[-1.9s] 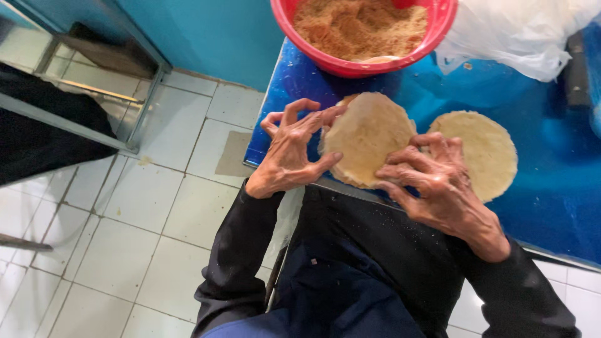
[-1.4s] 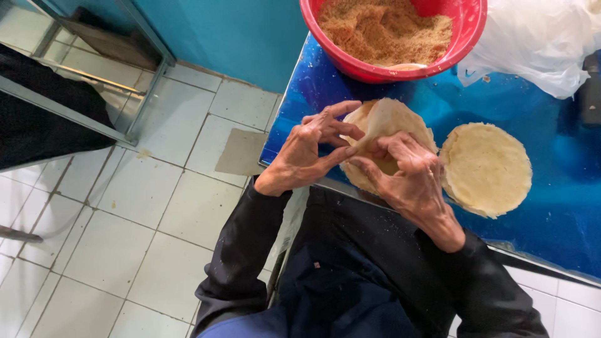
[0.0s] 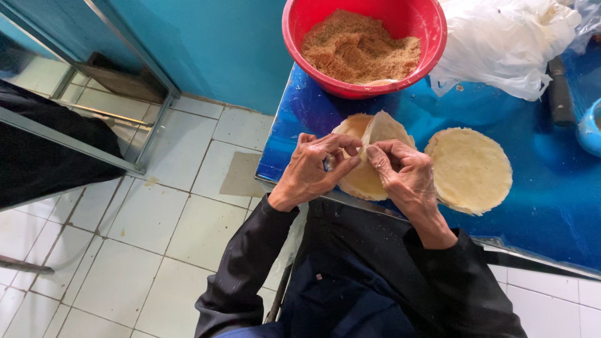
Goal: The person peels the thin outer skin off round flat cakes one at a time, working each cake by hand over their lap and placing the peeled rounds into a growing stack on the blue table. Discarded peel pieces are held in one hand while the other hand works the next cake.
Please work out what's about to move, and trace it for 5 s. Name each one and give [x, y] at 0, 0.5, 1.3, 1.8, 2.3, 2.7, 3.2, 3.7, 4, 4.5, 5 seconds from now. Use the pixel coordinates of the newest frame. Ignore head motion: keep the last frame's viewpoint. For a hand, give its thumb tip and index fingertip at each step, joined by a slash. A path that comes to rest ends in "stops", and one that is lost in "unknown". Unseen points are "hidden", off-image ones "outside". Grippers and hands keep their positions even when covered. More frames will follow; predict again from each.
thin round pastry wrapper: [385, 136] [384, 137] [386, 145] [518, 223] [445, 308] [425, 293] [442, 283] [446, 285] [439, 291] [434, 295] [431, 324]
left hand: [361, 165]/[358, 148] [361, 163]/[354, 152] [345, 154]/[354, 131] [344, 160]/[352, 137] [411, 297]/[422, 283] [413, 288]/[421, 293] [442, 311]/[448, 281] [450, 325]/[448, 298] [446, 330]/[441, 299] [427, 311]/[429, 309] [416, 291]/[412, 266]
right hand: [370, 150]/[369, 149] [372, 151]/[367, 153] [399, 145]/[396, 137] outside/[574, 196] [499, 327]/[486, 310] [468, 306]/[486, 298] [451, 319]/[457, 307] [448, 321]/[443, 312] [448, 315]/[440, 309] [439, 317]/[442, 303] [462, 333]/[455, 323]

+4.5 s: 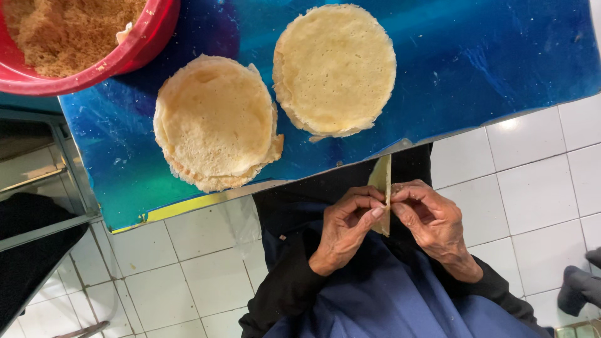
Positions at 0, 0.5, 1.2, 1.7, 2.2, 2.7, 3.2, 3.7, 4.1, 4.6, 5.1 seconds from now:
thin round pastry wrapper: [381, 192] [389, 220] [394, 202] [375, 192] [374, 189] [371, 194] [372, 195] [370, 194] [371, 195] [377, 205] [372, 206]
left hand: [380, 211]/[382, 208] [363, 199]/[352, 175] [363, 209]/[371, 206] [370, 212]/[374, 203] [379, 217]/[376, 205] [378, 216]/[374, 205] [376, 216]/[370, 204] [378, 214]/[371, 202] [377, 213]/[372, 208] [369, 210]/[366, 204] [369, 205]/[364, 200]
right hand: [394, 210]/[391, 195] [420, 210]/[411, 205] [420, 188]/[434, 167] [383, 217]/[388, 204] [384, 219]/[390, 205] [388, 212]/[391, 204] [391, 216]/[391, 207] [385, 216]/[390, 207] [384, 217]/[386, 199] [395, 209]/[393, 202] [392, 207]/[388, 199]

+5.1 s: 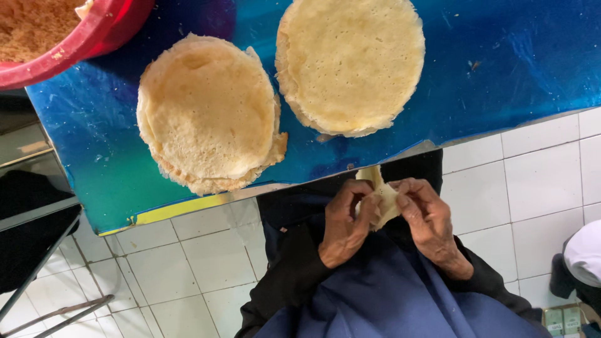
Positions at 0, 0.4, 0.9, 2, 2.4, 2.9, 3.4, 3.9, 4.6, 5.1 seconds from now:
thin round pastry wrapper: [379, 198] [382, 192] [375, 191] [370, 187] [343, 198] [328, 188] [293, 190] [307, 182] [318, 181] [320, 184]
thin round pastry wrapper: hidden hidden hidden hidden [378, 196] [393, 185] [467, 194] outside [518, 25] [349, 6]
left hand: [376, 197]/[371, 192] [368, 191]/[365, 187] [360, 189]/[359, 182] [366, 199]/[365, 191] [331, 186]/[338, 183] [298, 187]/[312, 167] [264, 186]/[276, 167] [284, 176]/[294, 161] [297, 174]/[310, 166] [301, 176]/[310, 167]
right hand: [400, 200]/[396, 191] [399, 191]/[397, 186] [397, 183]/[390, 176] [375, 202]/[378, 178] [392, 181]/[382, 176] [430, 176]/[418, 164] [526, 183]/[504, 161] [363, 43]/[340, 28] outside [357, 51]/[342, 40]

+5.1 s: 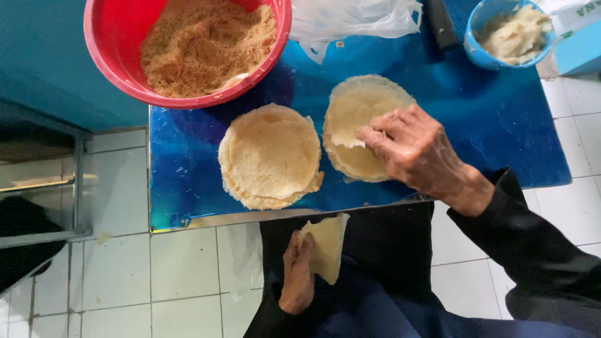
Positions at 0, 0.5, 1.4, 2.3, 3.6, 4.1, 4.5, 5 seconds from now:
thin round pastry wrapper: [325, 246] [330, 244] [372, 247] [363, 254] [372, 258] [373, 262] [371, 267] [376, 266]
thin round pastry wrapper: [369, 115] [370, 129] [374, 139] stops
left hand: [309, 236]/[317, 230] [313, 235]/[324, 226] [364, 265]/[364, 254] [365, 268]/[360, 253] [370, 268]/[366, 259] [366, 270]/[366, 259] [370, 266]/[367, 258] [370, 273]/[369, 264]
right hand: [372, 140]/[364, 132] [363, 178]/[361, 157] [375, 266]/[378, 252] [371, 270]/[375, 252] [377, 263]/[380, 256] [380, 266]/[378, 257] [384, 270]/[385, 262] [388, 274]/[384, 261]

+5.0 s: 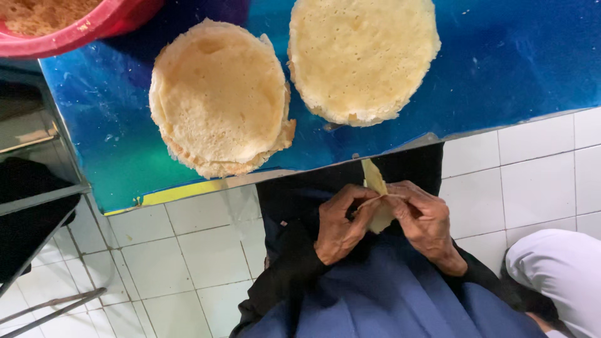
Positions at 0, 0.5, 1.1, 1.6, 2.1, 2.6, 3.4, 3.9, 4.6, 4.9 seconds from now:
thin round pastry wrapper: [377, 196] [373, 211] [342, 198] [334, 202] [330, 183] [335, 176] [331, 173] [337, 182] [418, 193] [412, 68]
thin round pastry wrapper: hidden [413, 220] [413, 206] [426, 204] [454, 200] [493, 186] [350, 26] [356, 32] stops
left hand: [370, 204]/[370, 195] [355, 198]/[364, 194] [310, 186]/[322, 184] [290, 183]/[302, 177] [306, 170]/[314, 177] [305, 156]/[315, 163] [307, 150]/[318, 153] [324, 175]/[334, 176] [371, 202]/[375, 186] [343, 77]/[341, 47]
right hand: [390, 204]/[386, 189] [433, 194]/[415, 192] [447, 196]/[429, 187] [475, 179]/[458, 174] [472, 205]/[462, 180] [511, 196]/[514, 155] [380, 73]/[360, 62] [392, 196]/[386, 166] [443, 176]/[434, 165] outside

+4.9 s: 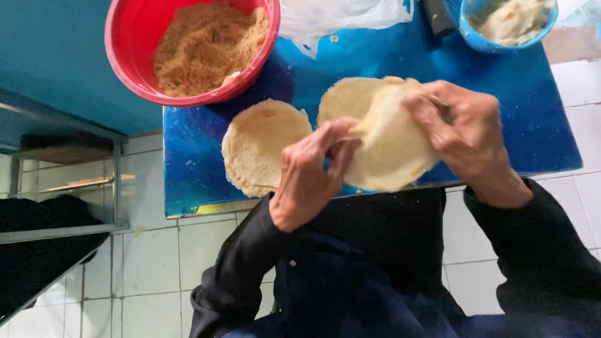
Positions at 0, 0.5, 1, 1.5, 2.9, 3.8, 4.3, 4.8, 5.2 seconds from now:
thin round pastry wrapper: [393, 141] [365, 122] stops
thin round pastry wrapper: [267, 146] [267, 146] [267, 146] [261, 131] [384, 228] [376, 241] [381, 249] [385, 242] [363, 238]
left hand: [351, 146]/[351, 128] [334, 118]/[335, 77] [253, 176]/[222, 149] [275, 184]/[221, 140] [390, 274]/[388, 239] [373, 254]/[368, 248] [367, 252]/[365, 249] [400, 310]/[390, 281] [371, 255]/[370, 247]
right hand: [413, 104]/[408, 102] [377, 98]/[387, 78] [316, 165]/[303, 157] [299, 121]/[298, 117] [392, 261]/[393, 245] [395, 254]/[384, 251] [394, 254]/[391, 250] [402, 253]/[403, 241] [383, 252]/[404, 228]

